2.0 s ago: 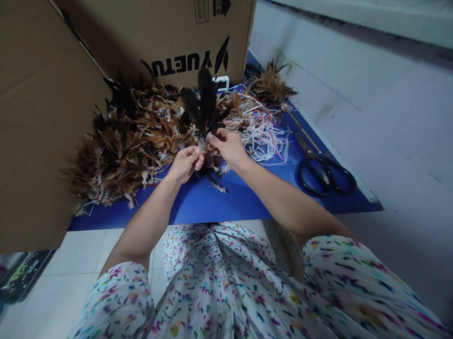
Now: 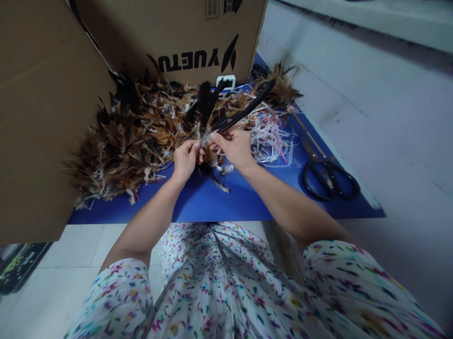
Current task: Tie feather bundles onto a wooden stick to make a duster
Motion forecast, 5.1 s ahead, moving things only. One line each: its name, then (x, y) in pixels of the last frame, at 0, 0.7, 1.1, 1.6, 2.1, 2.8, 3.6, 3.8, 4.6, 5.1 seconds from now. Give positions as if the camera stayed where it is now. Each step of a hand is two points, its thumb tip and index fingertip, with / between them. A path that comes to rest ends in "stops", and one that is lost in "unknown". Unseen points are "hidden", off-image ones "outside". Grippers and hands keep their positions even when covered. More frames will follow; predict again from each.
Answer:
black feather bundle: (214, 115) (223, 115) (226, 115) (230, 115) (230, 114) (227, 111) (231, 112) (230, 111) (224, 114) (206, 97)
left hand: (203, 139)/(203, 150) (206, 142)/(206, 148) (207, 143)/(207, 149) (205, 147)/(210, 150) (205, 148)/(210, 151) (206, 147)/(208, 155) (215, 150)/(216, 151) (214, 147)/(215, 149) (215, 150)/(211, 159) (202, 135)/(199, 145)
right hand: (208, 131)/(212, 137) (205, 133)/(213, 142) (204, 135)/(211, 146) (205, 133)/(212, 146) (204, 133)/(212, 145) (204, 135)/(216, 146) (209, 128)/(218, 139) (209, 127)/(216, 140) (204, 139)/(213, 148) (204, 144)/(212, 147)

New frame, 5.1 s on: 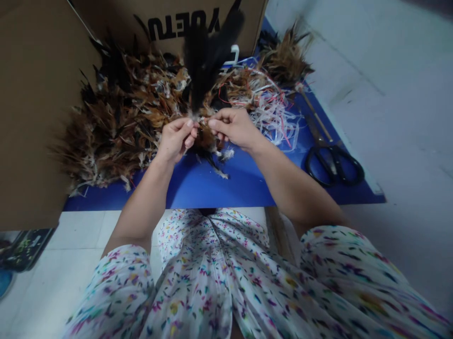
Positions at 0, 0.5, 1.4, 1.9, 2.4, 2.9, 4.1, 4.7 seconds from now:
black feather bundle: (203, 68) (168, 56) (155, 53) (168, 59) (184, 70) (191, 79) (189, 60) (207, 82)
left hand: (199, 116)/(196, 127) (177, 104)/(180, 114) (170, 101)/(172, 113) (179, 106)/(180, 116) (188, 112)/(188, 122) (190, 115)/(189, 124) (188, 108)/(188, 120) (199, 119)/(195, 127)
right hand: (201, 126)/(210, 130) (217, 144)/(219, 144) (209, 162)/(207, 150) (207, 136)/(201, 135) (203, 139)/(198, 141) (248, 120)/(237, 119) (234, 119)/(226, 114) (232, 123)/(228, 125)

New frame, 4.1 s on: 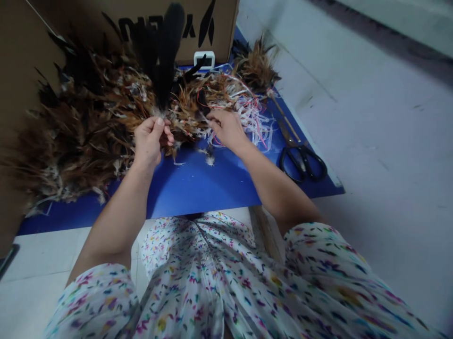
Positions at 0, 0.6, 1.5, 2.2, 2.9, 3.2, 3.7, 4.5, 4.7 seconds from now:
black feather bundle: (161, 64) (183, 87) (178, 85) (171, 77) (202, 96) (195, 95) (182, 80) (163, 67) (165, 67)
left hand: (165, 113)/(166, 124) (178, 123)/(174, 132) (174, 121)/(173, 131) (176, 121)/(176, 132) (190, 130)/(188, 139) (188, 127)/(185, 137) (179, 121)/(179, 132) (172, 117)/(172, 129) (173, 118)/(173, 129)
right hand: (213, 123)/(205, 118) (211, 127)/(208, 129) (222, 96)/(213, 106) (220, 95)/(222, 109) (191, 139)/(199, 138) (200, 134)/(206, 135) (212, 136)/(214, 136) (225, 144)/(223, 147) (225, 139)/(222, 143)

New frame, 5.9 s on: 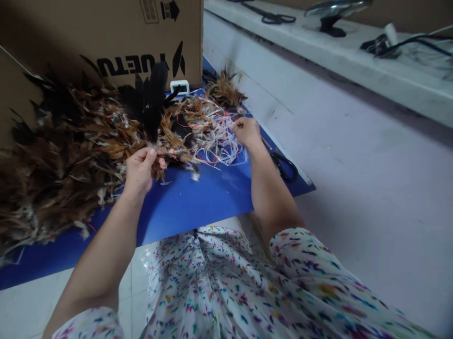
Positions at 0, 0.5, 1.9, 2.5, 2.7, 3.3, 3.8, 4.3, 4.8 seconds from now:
black feather bundle: (150, 104) (154, 104) (155, 106) (156, 107) (157, 108) stops

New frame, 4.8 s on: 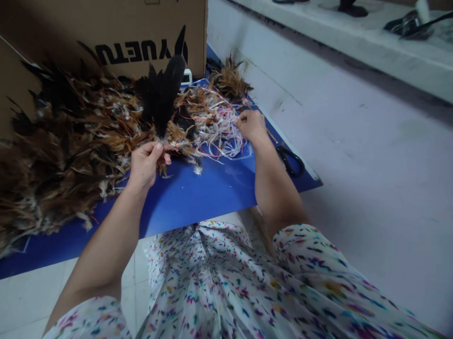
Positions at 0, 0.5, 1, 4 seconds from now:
black feather bundle: (161, 98) (167, 101) (170, 102) (185, 87)
left hand: (166, 140)/(165, 149) (169, 141)/(170, 149) (169, 144)/(171, 150) (191, 135)/(190, 145)

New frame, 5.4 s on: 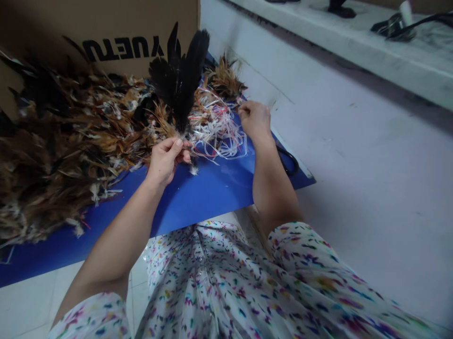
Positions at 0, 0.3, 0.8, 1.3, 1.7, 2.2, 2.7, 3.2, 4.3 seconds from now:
right hand: (241, 111)/(234, 112) (220, 140)/(220, 137) (222, 137)/(220, 136) (222, 123)/(211, 122) (215, 129)/(204, 131) (224, 125)/(215, 127) (223, 148)/(215, 147) (225, 138)/(219, 139) (238, 114)/(229, 109)

